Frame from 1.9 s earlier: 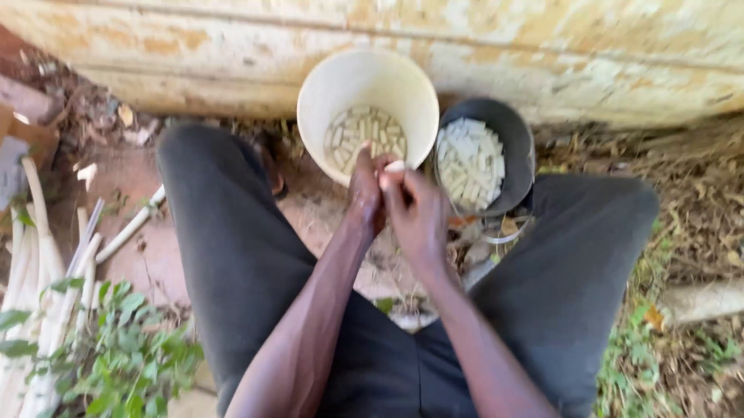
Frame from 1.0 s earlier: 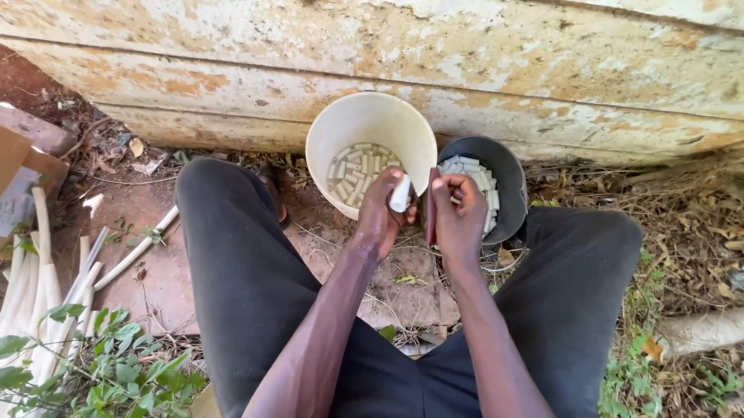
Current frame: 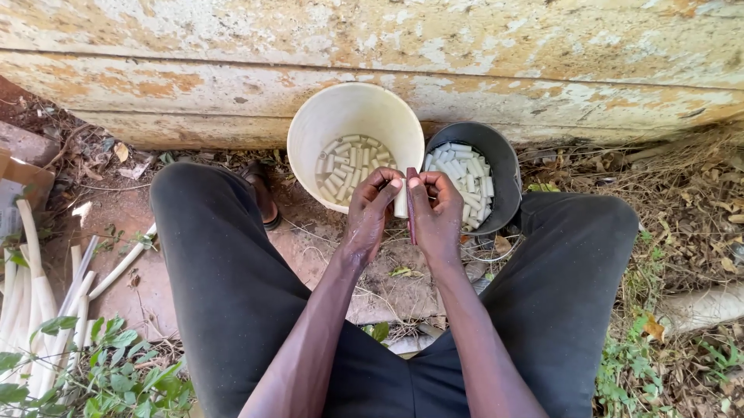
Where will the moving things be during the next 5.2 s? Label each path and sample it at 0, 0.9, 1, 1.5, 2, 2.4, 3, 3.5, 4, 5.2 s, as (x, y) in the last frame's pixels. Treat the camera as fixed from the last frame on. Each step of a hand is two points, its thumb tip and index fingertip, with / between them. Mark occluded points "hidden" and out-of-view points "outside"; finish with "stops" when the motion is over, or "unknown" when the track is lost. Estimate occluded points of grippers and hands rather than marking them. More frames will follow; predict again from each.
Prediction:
short white plastic tube: (401, 200) (401, 210) (400, 212) (401, 208) (404, 203) (395, 190) (390, 191) stops
folded dark red sandpaper: (412, 206) (409, 200) (409, 204) (410, 203) (421, 201) (406, 197) (410, 211) (403, 211) (400, 217) hidden
left hand: (403, 182)/(405, 187) (400, 191)/(406, 197) (399, 189)/(405, 194) (400, 190)/(403, 195) (394, 186)/(398, 187) (387, 184)/(394, 170) (375, 180)/(391, 179) (380, 179)/(399, 176) stops
right hand: (414, 181)/(411, 182) (413, 178)/(411, 190) (412, 178)/(411, 188) (410, 182)/(408, 192) (433, 172)/(427, 181) (413, 189)/(409, 190) (409, 187)/(408, 191) (403, 189)/(400, 196) (400, 198)/(397, 203) (395, 197)/(393, 203)

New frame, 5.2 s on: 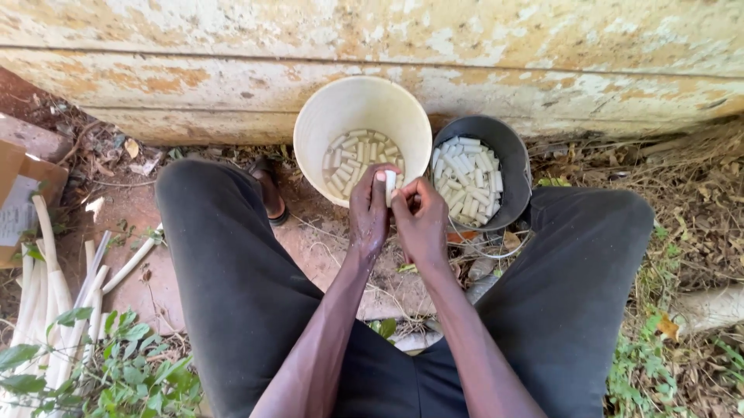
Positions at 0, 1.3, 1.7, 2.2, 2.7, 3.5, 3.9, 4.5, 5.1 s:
short white plastic tube: (389, 187) (381, 177) (386, 179) (375, 177) (378, 180) (389, 188) (377, 179) (384, 188) (358, 192)
folded dark red sandpaper: hidden (398, 225) (399, 222) (397, 225) (395, 228) (410, 176) (421, 185) (403, 192) (369, 170)
left hand: (379, 172)/(401, 170) (369, 157)/(393, 157) (374, 159)/(393, 161) (365, 157)/(384, 161) (364, 159)/(388, 162) (373, 164)/(389, 158) (387, 174)/(386, 144) (398, 179)/(402, 177) (359, 168)/(359, 168)
right hand: (399, 193)/(397, 199) (392, 188)/(390, 195) (394, 180)/(393, 189) (383, 183)/(386, 192) (392, 186)/(390, 197) (415, 151)/(409, 158) (419, 177)/(416, 162) (404, 187)/(407, 170) (394, 207)/(394, 179)

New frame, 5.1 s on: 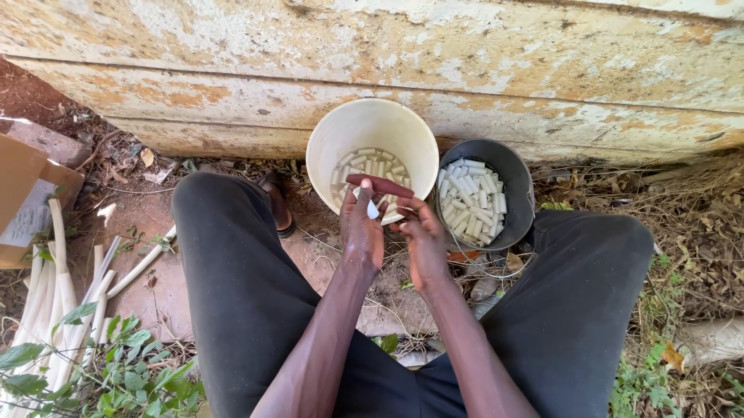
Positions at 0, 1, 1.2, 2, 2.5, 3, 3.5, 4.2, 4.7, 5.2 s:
short white plastic tube: (369, 206) (426, 203) (425, 213) (440, 207) (435, 214) (436, 205) (443, 195) (437, 202) (421, 184) (405, 184)
folded dark red sandpaper: (380, 185) (385, 193) (392, 189) (407, 204) (401, 209) (399, 211) (406, 198) (401, 204) (380, 189) (392, 193)
left hand: (370, 183)/(371, 182) (379, 184)/(375, 180) (395, 189)/(390, 185) (395, 190)/(394, 188) (404, 198)/(396, 192) (407, 208)/(401, 202) (421, 203)/(413, 179) (416, 205)/(407, 191) (377, 193)/(380, 176) (381, 185)/(393, 177)
right hand: (402, 221)/(403, 195) (427, 203)/(420, 195) (399, 210)/(404, 196) (412, 197)/(417, 207) (413, 197)/(416, 211) (410, 186)/(411, 185) (417, 178)/(418, 174) (413, 187)/(413, 184) (413, 189)/(426, 180) (393, 180)/(402, 178)

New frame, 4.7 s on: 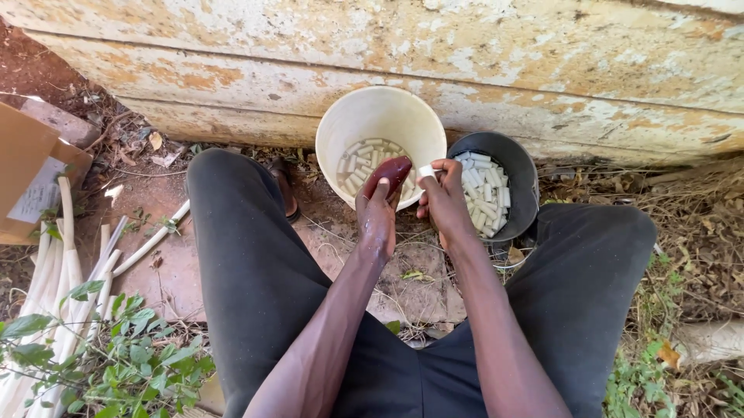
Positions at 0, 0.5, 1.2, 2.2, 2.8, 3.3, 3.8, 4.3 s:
short white plastic tube: (428, 173) (412, 172) (415, 174) (416, 174) (422, 166) (453, 158) (446, 172) (429, 174)
folded dark red sandpaper: (387, 178) (399, 181) (399, 183) (396, 182) (403, 181) stops
left hand: (384, 181)/(387, 164) (388, 173)/(401, 166) (381, 178)/(399, 170) (385, 171)/(398, 168) (384, 175)/(404, 166) (383, 169)/(401, 162) (376, 173)/(398, 164) (385, 170)/(408, 162)
right hand: (420, 177)/(433, 169) (401, 168)/(410, 166) (405, 168)/(410, 172) (413, 166)/(419, 169) (410, 165)/(412, 169) (457, 156)/(453, 154) (456, 173)/(447, 158) (415, 176)/(421, 162)

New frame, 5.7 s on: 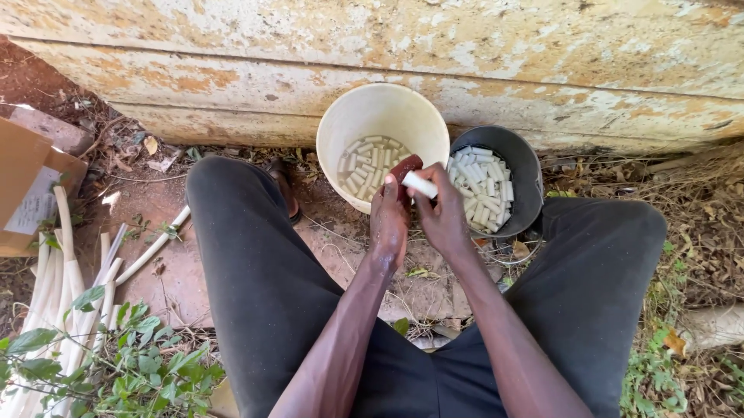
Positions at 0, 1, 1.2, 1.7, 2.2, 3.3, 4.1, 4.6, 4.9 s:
short white plastic tube: (420, 185) (423, 177) (426, 178) (428, 177) (436, 175) (427, 167) (413, 171) (426, 164) (410, 171)
right hand: (417, 182)/(419, 175) (426, 175)/(424, 167) (419, 181)/(417, 167) (417, 184)/(415, 178) (431, 185)/(433, 169) (414, 175)/(416, 162) (401, 175)/(405, 168) stops

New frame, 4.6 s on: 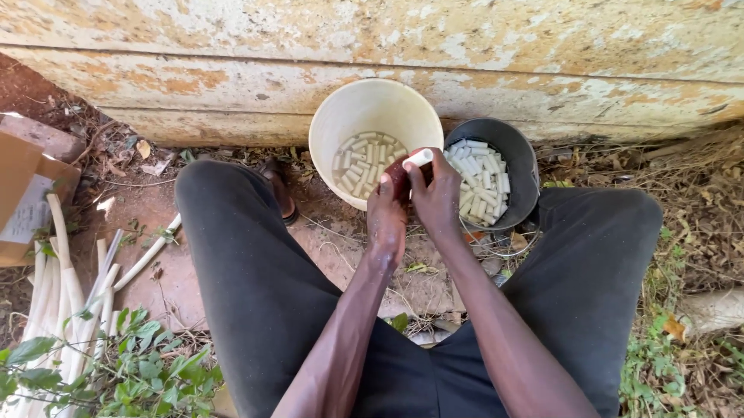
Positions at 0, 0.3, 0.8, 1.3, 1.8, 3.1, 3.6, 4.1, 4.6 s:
short white plastic tube: (418, 159) (404, 167) (420, 159) (413, 163) (397, 175) (416, 164) (421, 153) (408, 168) (409, 168)
folded dark red sandpaper: (402, 173) (388, 171) (396, 173) (393, 172) (390, 161) (394, 161) (392, 165) stops
left hand: (379, 171)/(394, 164) (379, 170)/(392, 163) (375, 170)/(391, 161) (370, 172)/(395, 161) (364, 170)/(391, 156) (365, 156)/(401, 167) (365, 166)/(396, 152) (357, 164)/(388, 153) (365, 161)/(398, 154)
right hand: (400, 165)/(402, 160) (398, 166)/(400, 160) (399, 168)/(402, 162) (399, 173)/(400, 164) (391, 179)/(393, 170) (414, 164)/(418, 158) (412, 161)/(418, 153) (409, 169)/(409, 156) (401, 177)/(404, 173)

